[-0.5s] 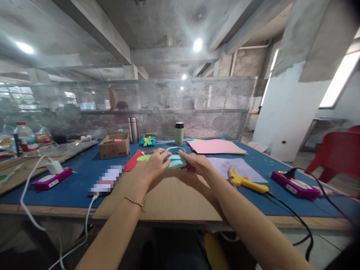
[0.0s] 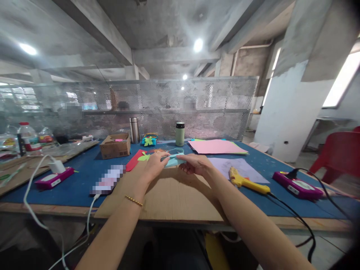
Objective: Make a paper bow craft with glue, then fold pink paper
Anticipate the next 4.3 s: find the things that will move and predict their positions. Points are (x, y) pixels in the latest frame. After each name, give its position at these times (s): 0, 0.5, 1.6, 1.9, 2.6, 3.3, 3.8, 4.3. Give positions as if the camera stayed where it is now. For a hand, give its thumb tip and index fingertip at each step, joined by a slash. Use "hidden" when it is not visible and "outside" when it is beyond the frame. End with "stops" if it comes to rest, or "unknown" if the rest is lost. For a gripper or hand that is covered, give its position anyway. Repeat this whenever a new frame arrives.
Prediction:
light blue paper bag with handle: (173, 160) (175, 160) (174, 161) (174, 162) (176, 164) (177, 164) (177, 166) (176, 168)
yellow hot glue gun: (244, 181) (244, 181) (244, 181) (244, 181) (241, 181) (232, 169) (191, 173) (191, 169)
left hand: (169, 158)/(171, 156) (170, 157)/(173, 156) (169, 159)/(170, 158) (169, 160)/(172, 158) (171, 161)/(173, 162) (171, 162)/(173, 162) (172, 163)/(175, 165) (174, 163)/(175, 167)

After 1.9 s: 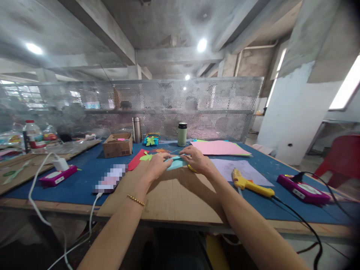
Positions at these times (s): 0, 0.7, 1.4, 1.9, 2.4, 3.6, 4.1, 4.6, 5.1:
light blue paper bag with handle: (176, 162) (178, 164) (179, 164) (179, 166) (178, 168) (178, 171) (179, 171) (179, 170) (181, 168)
yellow hot glue gun: (248, 184) (244, 182) (235, 170) (193, 174) (194, 170) (193, 170) (193, 170) (194, 170) (218, 169)
left hand: (171, 160)/(174, 158) (173, 161)/(175, 162) (173, 162)/(175, 163) (174, 163)/(177, 166) (176, 163)/(177, 167) (178, 164)/(178, 170) (178, 164)/(177, 170) (178, 165)/(178, 168) (175, 164)/(177, 166)
right hand: (181, 155)/(178, 156) (251, 189)/(250, 189) (233, 178)/(231, 175) (196, 181)/(191, 175) (195, 176)/(189, 163) (196, 176)/(189, 167) (195, 176)/(189, 169) (196, 175)/(191, 170) (220, 176)/(224, 181)

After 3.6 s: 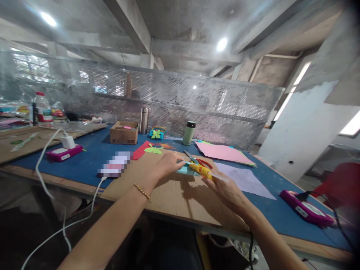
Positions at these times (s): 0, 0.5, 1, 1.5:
yellow hot glue gun: (202, 171) (202, 171) (203, 171) (228, 174)
right hand: (203, 177)/(197, 167) (203, 177)/(196, 169) (204, 176)/(198, 171) (229, 182)/(230, 187)

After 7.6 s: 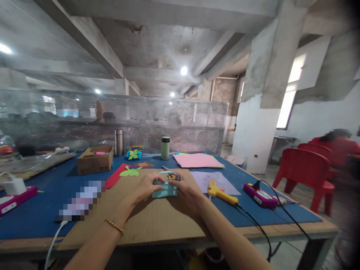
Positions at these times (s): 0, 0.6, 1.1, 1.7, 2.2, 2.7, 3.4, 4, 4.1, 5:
light blue paper bag with handle: (165, 190) (165, 189) (165, 187) (159, 171) (160, 173) (159, 173) (156, 174) (156, 177) stops
left hand: (162, 188)/(165, 184) (162, 186)/(166, 184) (161, 185)/(165, 183) (157, 171)/(155, 168) (156, 173)/(155, 169) (156, 173)/(155, 170) (155, 172)/(154, 170) (155, 175)/(158, 171) stops
right hand: (168, 183)/(167, 180) (167, 181)/(168, 179) (168, 180)/(169, 180) (176, 167)/(173, 170) (172, 172)/(170, 170) (172, 173)/(171, 174) (168, 178)/(164, 171) (167, 179)/(160, 176) stops

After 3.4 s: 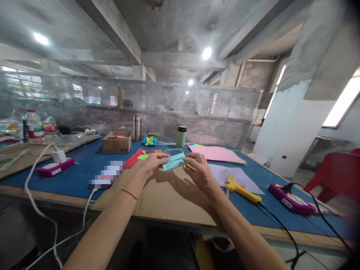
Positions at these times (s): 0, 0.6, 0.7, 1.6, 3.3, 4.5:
light blue paper bag with handle: (173, 161) (173, 164) (173, 164) (174, 164) (176, 168) (182, 163)
left hand: (172, 159)/(170, 157) (173, 162)/(175, 159) (173, 162)/(175, 159) (172, 161)/(174, 160) (174, 164)/(175, 162) (176, 164)/(175, 149)

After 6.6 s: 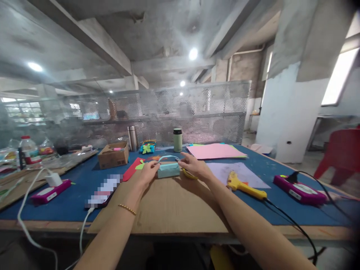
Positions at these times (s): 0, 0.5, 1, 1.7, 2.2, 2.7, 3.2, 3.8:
right hand: (178, 162)/(178, 153) (174, 163)/(175, 156) (174, 163)/(173, 157) (174, 162)/(171, 159) (174, 162)/(172, 159) (174, 164)/(172, 162) (172, 164)/(170, 159) (171, 161)/(171, 156)

